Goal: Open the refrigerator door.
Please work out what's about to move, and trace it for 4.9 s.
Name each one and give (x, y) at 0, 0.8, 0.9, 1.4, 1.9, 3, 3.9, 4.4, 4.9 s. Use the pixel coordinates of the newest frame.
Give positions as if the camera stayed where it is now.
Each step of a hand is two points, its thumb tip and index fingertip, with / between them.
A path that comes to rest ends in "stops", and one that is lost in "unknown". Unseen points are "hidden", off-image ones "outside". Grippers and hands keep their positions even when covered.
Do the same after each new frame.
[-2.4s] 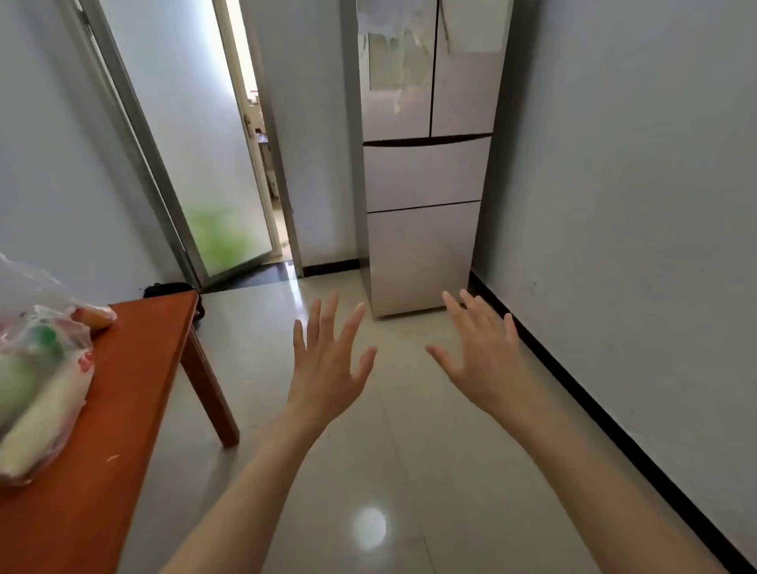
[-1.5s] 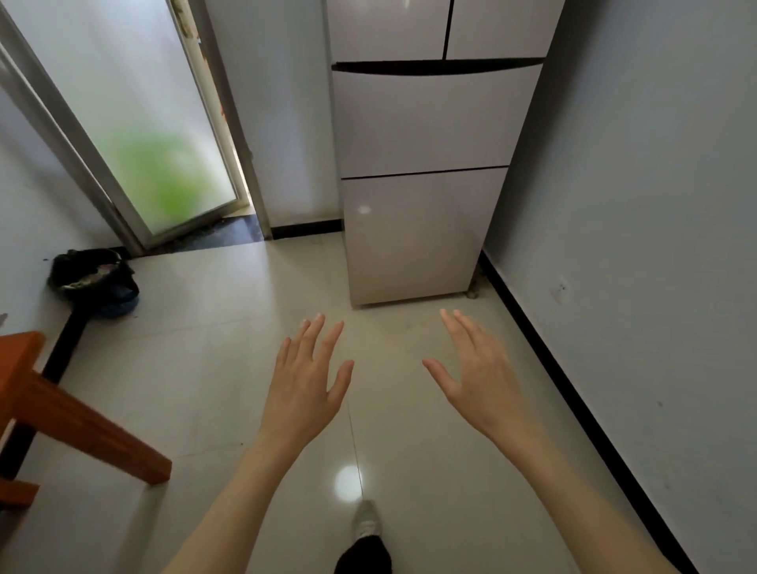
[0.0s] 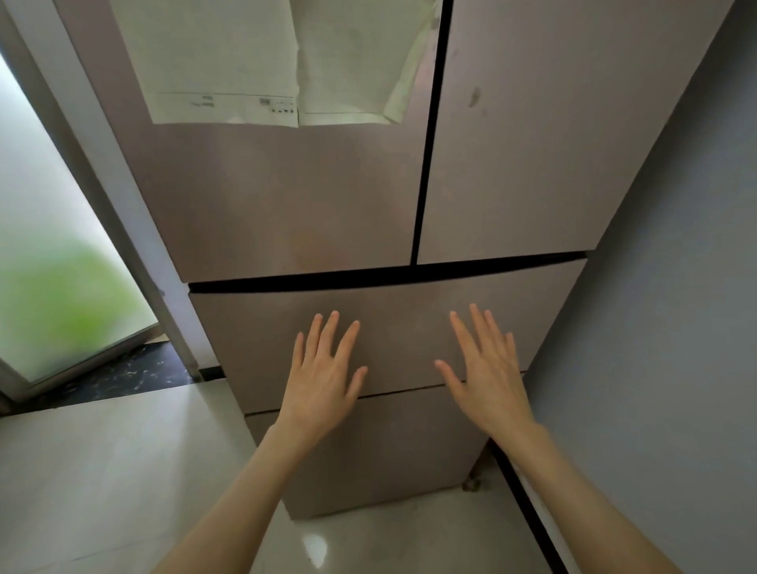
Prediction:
left upper refrigerator door: (272, 148) (269, 149) (268, 152) (264, 149) (272, 142) (112, 153) outside outside outside
left hand: (361, 366)/(351, 326) (380, 242)/(379, 249) (377, 244)/(378, 251) (381, 245)/(383, 253) (378, 275)/(378, 289) outside/(28, 454) outside outside (422, 195)/(407, 169)
right hand: (437, 359)/(454, 309) (449, 284)/(458, 232) (450, 287)/(457, 234) (461, 287)/(460, 233) (450, 288)/(457, 239) (207, 447)/(216, 374) (14, 425)/outside (210, 327)/(200, 239) (466, 216)/(484, 154)

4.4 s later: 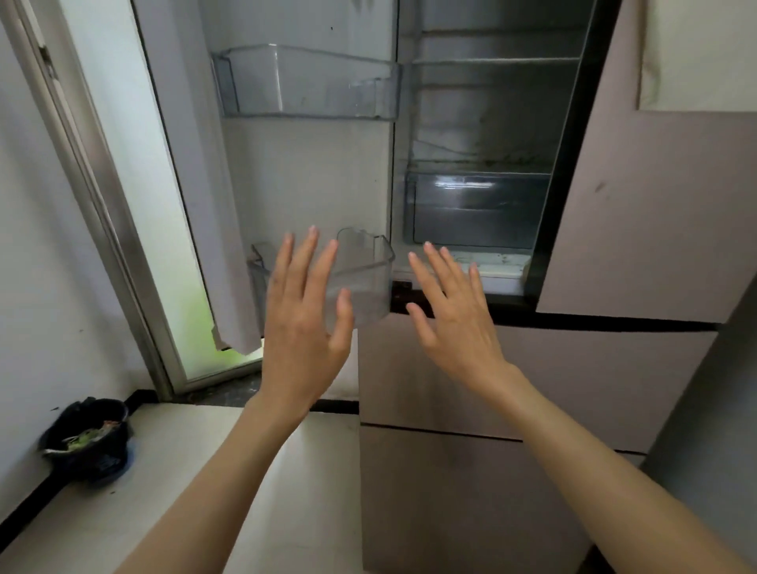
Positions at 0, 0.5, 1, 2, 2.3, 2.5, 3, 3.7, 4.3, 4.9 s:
right upper refrigerator door: (656, 172) (656, 172) (690, 141) outside outside outside outside outside stops
left hand: (344, 288)/(331, 240) (546, 247)/(534, 230) (561, 218)/(551, 202) outside outside outside outside outside (577, 248)/(576, 218) (487, 189)/(483, 164)
right hand: (412, 302)/(414, 252) (580, 267)/(598, 223) (575, 266)/(617, 221) outside outside outside outside outside (628, 247)/(634, 209) (581, 193)/(592, 168)

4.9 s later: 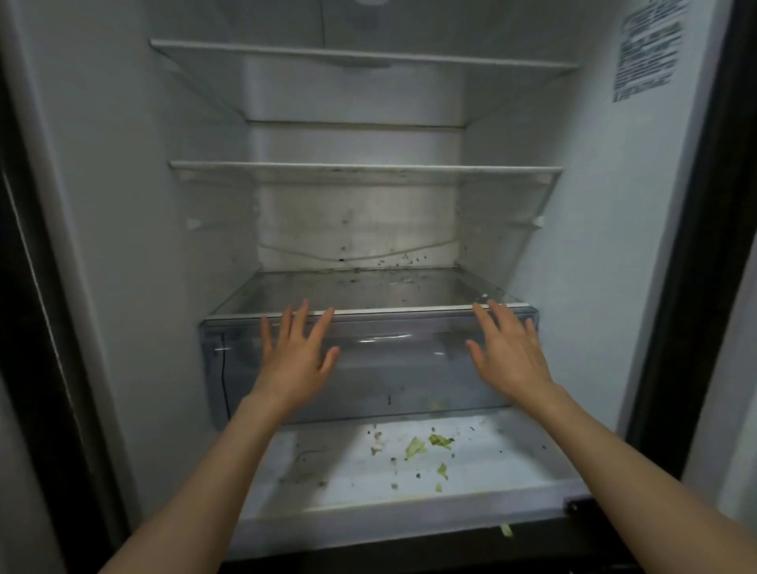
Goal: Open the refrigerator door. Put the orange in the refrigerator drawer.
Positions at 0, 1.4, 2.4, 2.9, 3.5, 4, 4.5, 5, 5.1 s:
clear refrigerator drawer: (373, 367) (395, 423) (467, 481) (467, 481) hidden hidden hidden hidden hidden
left hand: (335, 342)/(328, 301) (334, 380)/(318, 358) outside unknown
right hand: (469, 337)/(478, 298) (503, 365)/(530, 343) outside/(459, 546) unknown

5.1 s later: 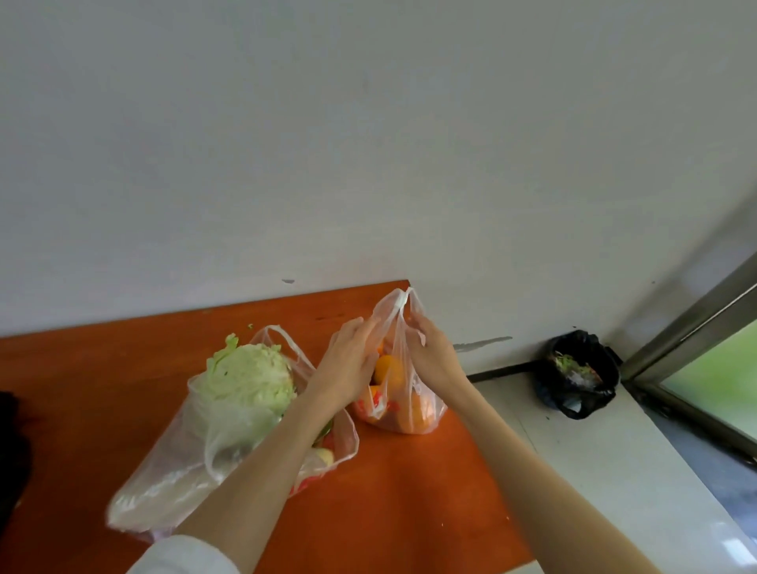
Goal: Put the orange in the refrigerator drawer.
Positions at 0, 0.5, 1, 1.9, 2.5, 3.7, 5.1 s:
clear plastic bag of oranges: (399, 379) (410, 384) (412, 420) (412, 429) (425, 430) stops
smooth yellowish orange: (389, 370) (389, 370) (389, 370) (411, 411) (427, 413) (425, 416) (430, 420)
orange with a small dark mark: hidden hidden (452, 407) (463, 425) (471, 434) (464, 440) (469, 447)
dark blemished orange: hidden (472, 353) (472, 353) (447, 384) (464, 396) (452, 409) (452, 409)
left hand: (377, 346)/(385, 309) (387, 327)/(394, 326) (384, 383)/(388, 378) (351, 371)/(360, 371) (368, 405)/(371, 410) (414, 424)/(428, 389) (436, 436)/(439, 399)
right hand: (399, 321)/(401, 295) (466, 326)/(460, 346) (467, 372)/(497, 348) (492, 424)/(487, 420) (530, 427)/(528, 437) (454, 440)/(461, 391) (447, 457)/(471, 404)

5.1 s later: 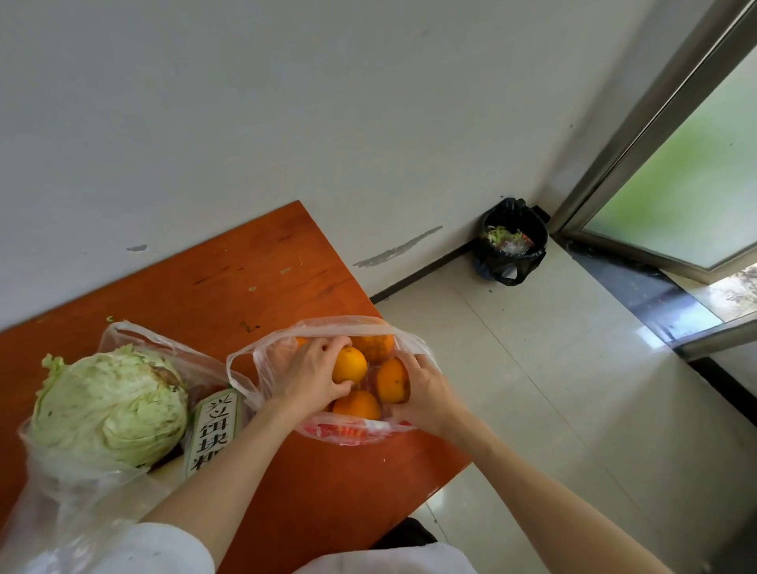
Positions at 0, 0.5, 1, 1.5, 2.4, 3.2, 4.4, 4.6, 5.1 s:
smooth yellowish orange: (348, 365) (389, 402) outside outside hidden hidden hidden hidden hidden
orange with a small dark mark: (393, 381) (485, 431) outside hidden hidden hidden hidden hidden hidden
left hand: (356, 380)/(352, 340) (405, 426)/(395, 373) outside unknown
right hand: (369, 402)/(386, 335) (453, 447)/(501, 401) outside unknown

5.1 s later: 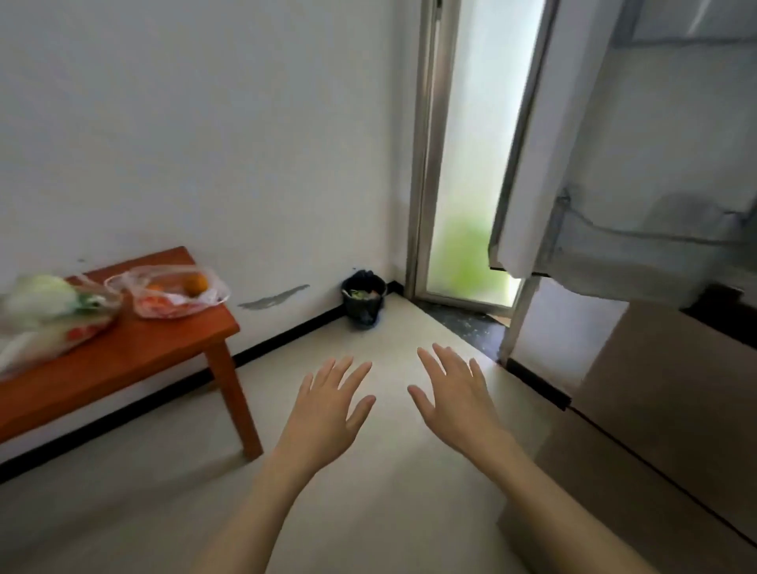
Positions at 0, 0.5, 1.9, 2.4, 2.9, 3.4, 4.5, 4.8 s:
small bright orange: hidden hidden (177, 292) (183, 303) (174, 285) (184, 279) (480, 492) (695, 470)
dark blemished orange: (195, 284) (195, 284) (191, 278) (201, 294) (198, 277) (237, 283) outside outside
left hand: (373, 392)/(369, 355) (178, 325)/(173, 302) (178, 284)/(181, 282) (189, 303)/(187, 294) (182, 287)/(177, 276) (191, 281)/(194, 264) (479, 531)/(511, 472) (713, 510)/(734, 445)
right hand: (409, 379)/(419, 340) (227, 304)/(234, 275) (186, 269)/(182, 269) (198, 292)/(191, 275) (186, 276)/(189, 258) (213, 280)/(236, 262) (550, 569)/outside outside

